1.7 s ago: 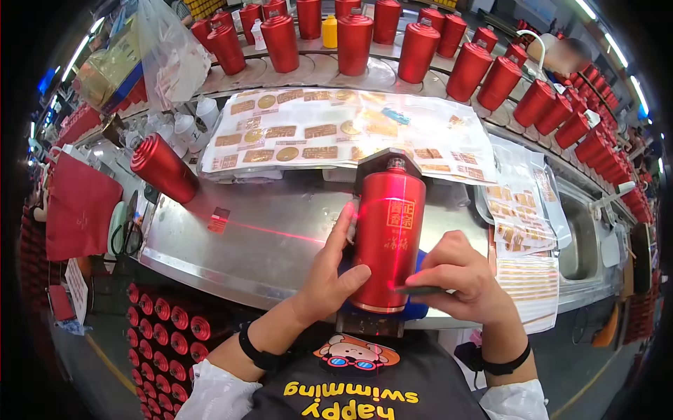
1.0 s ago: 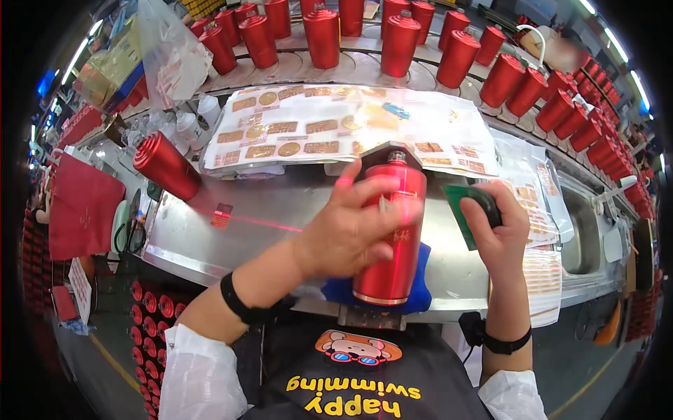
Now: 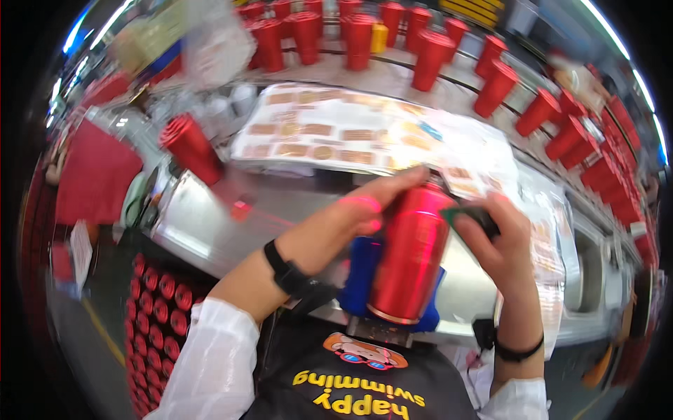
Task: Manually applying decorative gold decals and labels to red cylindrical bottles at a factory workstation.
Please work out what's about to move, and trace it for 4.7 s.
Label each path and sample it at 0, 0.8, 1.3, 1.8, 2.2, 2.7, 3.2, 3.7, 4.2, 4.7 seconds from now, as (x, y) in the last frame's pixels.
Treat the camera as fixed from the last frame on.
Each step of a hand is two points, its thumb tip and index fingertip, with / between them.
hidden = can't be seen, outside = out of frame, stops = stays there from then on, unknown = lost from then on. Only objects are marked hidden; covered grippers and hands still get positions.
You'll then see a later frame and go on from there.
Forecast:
red cylindrical bottle: (410, 252) (193, 349) (209, 394) (236, 324) (234, 319) (234, 328) (234, 328) hidden hidden hidden
red cylindrical bottle: (193, 150) (193, 150) (193, 150) (193, 150) (193, 150) (207, 143) (334, 245) (413, 256) stops
green scraper with black grip: (468, 218) (514, 168) (440, 158) (488, 203) (486, 253) (482, 291) hidden hidden hidden hidden
left hand: (423, 167)/(442, 185) (126, 301)/(135, 284) (186, 390)/(179, 388) (235, 326)/(226, 323) (238, 319)/(219, 315) (200, 103)/(192, 97) (290, 139)/(329, 149) (416, 160)/(431, 182) (393, 312)/(387, 228) (392, 324)/(388, 246)
right hand: (459, 222)/(466, 210) (528, 148)/(522, 122) (446, 131)/(441, 101) (495, 182)/(495, 154) (488, 247)/(493, 222) (500, 279)/(487, 253) (387, 331)/(397, 270) (407, 337)/(442, 278) (403, 331)/(439, 280) (427, 333)/(449, 287)

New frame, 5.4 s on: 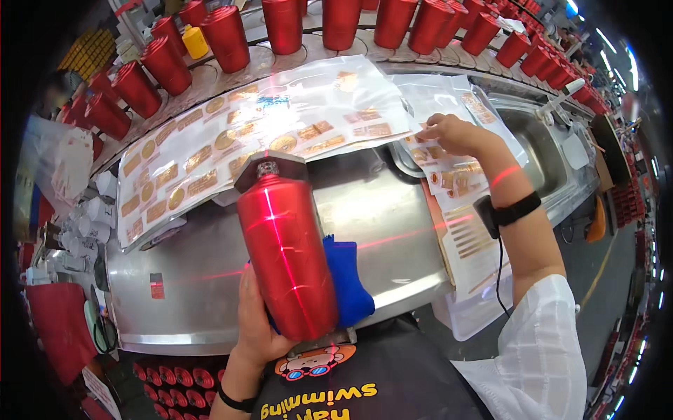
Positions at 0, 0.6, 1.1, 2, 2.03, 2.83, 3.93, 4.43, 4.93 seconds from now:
red cylindrical bottle: (287, 255) (286, 271) (287, 275) (280, 270) (281, 269) (307, 244) (302, 240) stops
green scraper with black grip: hidden hidden hidden hidden hidden (464, 142) (308, 189) stops
gold Chinese-character decal: hidden hidden hidden (420, 113) (419, 111) (400, 148) (284, 227) (282, 226) (284, 232)
left hand: (310, 321)/(261, 263) (309, 325)/(258, 269) (309, 328)/(256, 274) (307, 325)/(262, 269) (307, 326)/(264, 269) (323, 320)/(259, 260) (288, 249)/(246, 201) (285, 247)/(245, 199) (269, 244)/(244, 199)
right hand: (442, 140)/(424, 137) (412, 99)/(402, 88) (409, 99)/(409, 80) (414, 107)/(417, 95) (415, 107)/(417, 95) (425, 145)/(436, 138) (280, 206)/(288, 191) (278, 202)/(286, 188) (278, 197)/(285, 187)

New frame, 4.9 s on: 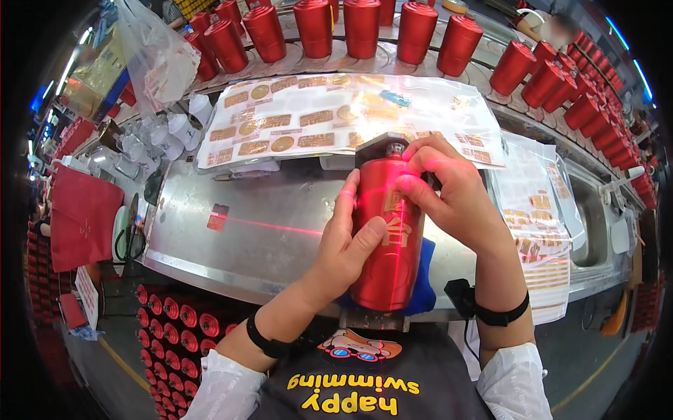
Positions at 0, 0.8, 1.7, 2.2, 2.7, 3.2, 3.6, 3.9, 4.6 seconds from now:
red cylindrical bottle: (387, 232) (386, 230) (381, 226) stops
green scraper with black grip: (431, 183) (427, 181) (425, 204) (424, 216) hidden hidden hidden hidden (443, 212)
gold Chinese-character decal: (395, 215) (394, 210) (387, 209) stops
left hand: (383, 220)/(360, 174) (392, 227)/(358, 175) (382, 218)/(354, 172) (379, 211)/(357, 170) (378, 199)/(354, 164) (383, 183)/(355, 153) (385, 181)/(358, 153) (386, 204)/(349, 153) (386, 203)/(352, 156)
right hand: (404, 183)/(413, 177) (398, 183)/(410, 176) (426, 180)/(428, 153) (409, 211)/(415, 178) (413, 195)/(405, 174) (411, 197)/(402, 179) (414, 202)/(405, 179) (408, 203)/(403, 184) (435, 204)/(440, 177)

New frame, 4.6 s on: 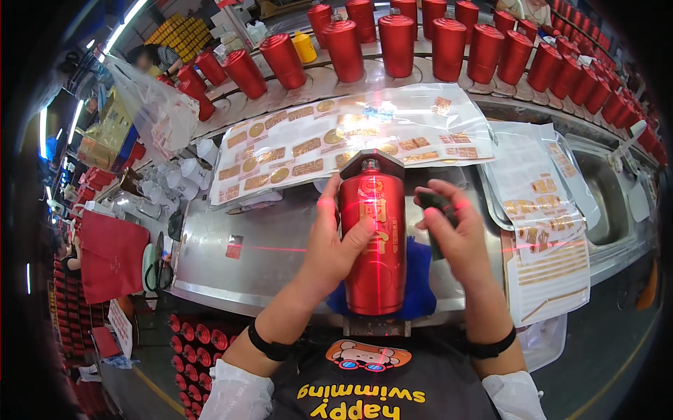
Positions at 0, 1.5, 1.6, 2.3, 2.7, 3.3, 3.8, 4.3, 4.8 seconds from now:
green scraper with black grip: (436, 218) (446, 226) (449, 232) (435, 246) (420, 238) (417, 239) stops
gold Chinese-character decal: (373, 220) (373, 222) (374, 222) (378, 226) (383, 224) (384, 226) stops
left hand: (370, 219)/(340, 179) (391, 222)/(350, 157) (394, 223)/(349, 157) (358, 230)/(340, 191) (369, 226)/(346, 189) (372, 206)/(350, 175) (374, 199)/(357, 175) (375, 189)/(364, 171) (377, 193)/(361, 169)
right hand: (425, 211)/(429, 183) (432, 215)/(432, 204) (439, 215)/(439, 209) (430, 226)/(432, 215) (421, 235)/(418, 202) (395, 249)/(414, 202) (397, 245)/(413, 199) unknown

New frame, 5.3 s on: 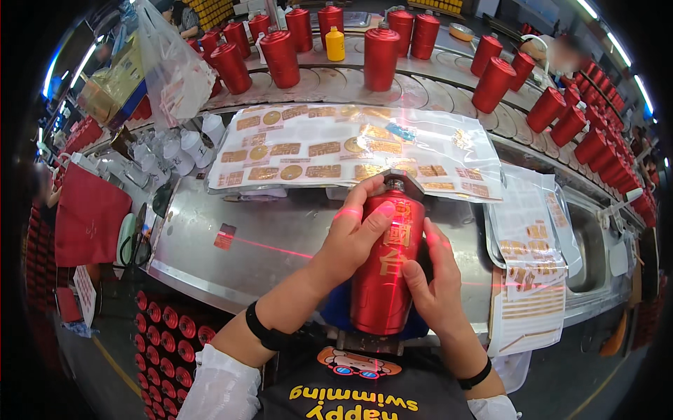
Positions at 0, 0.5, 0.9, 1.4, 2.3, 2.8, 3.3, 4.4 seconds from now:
green scraper with black grip: (424, 257) (425, 259) (423, 258) (422, 258) (423, 258) (422, 260) (448, 227) (391, 288)
left hand: (388, 211)/(380, 180) (392, 207)/(383, 181) (392, 208)/(383, 179) (396, 203)/(383, 182) (391, 218)/(376, 178) (401, 266)/(412, 217) (390, 230)/(394, 188) (368, 215)/(359, 163)
right hand: (401, 264)/(426, 221) (403, 264)/(428, 220) (400, 263)/(426, 219) (400, 264)/(425, 220) (400, 263)/(426, 219) (400, 264)/(425, 220) (440, 221)/(448, 193) (406, 301)/(398, 292)

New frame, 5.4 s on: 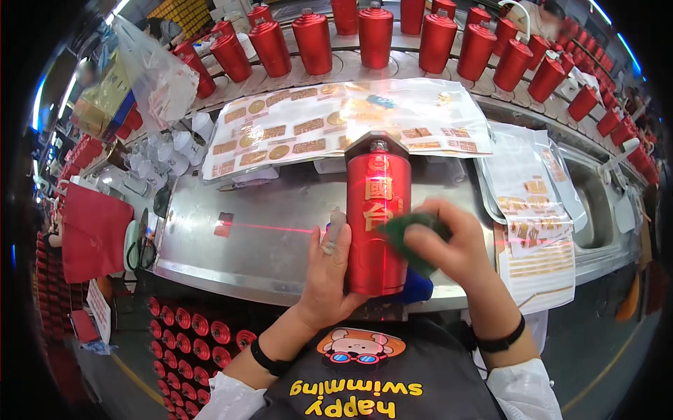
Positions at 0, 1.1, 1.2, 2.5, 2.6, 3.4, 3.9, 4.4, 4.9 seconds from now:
green scraper with black grip: (412, 237) (440, 205) (444, 208) hidden hidden hidden hidden hidden hidden
gold Chinese-character decal: (377, 199) (384, 199) (386, 199) (400, 205) (398, 206) (384, 202) stops
blue and gold decal: (380, 102) (380, 102) (380, 102) (380, 102) (380, 102) (374, 90) (344, 127) (354, 166) (348, 177)
left hand: (374, 287)/(346, 227) (381, 267)/(388, 207) (378, 266)/(385, 210) (361, 284)/(350, 231) (363, 285)/(353, 233) (331, 233)/(326, 191) (355, 133)/(365, 128) (357, 174)/(359, 172) (344, 184)/(361, 170)
right hand: (404, 248)/(404, 229) (435, 197)/(442, 187) (436, 203)/(443, 194) (425, 103)/(412, 98) (418, 101)/(407, 97) (398, 86)/(400, 79) (400, 106)/(396, 106) (390, 165)/(396, 168) (402, 167)/(395, 162)

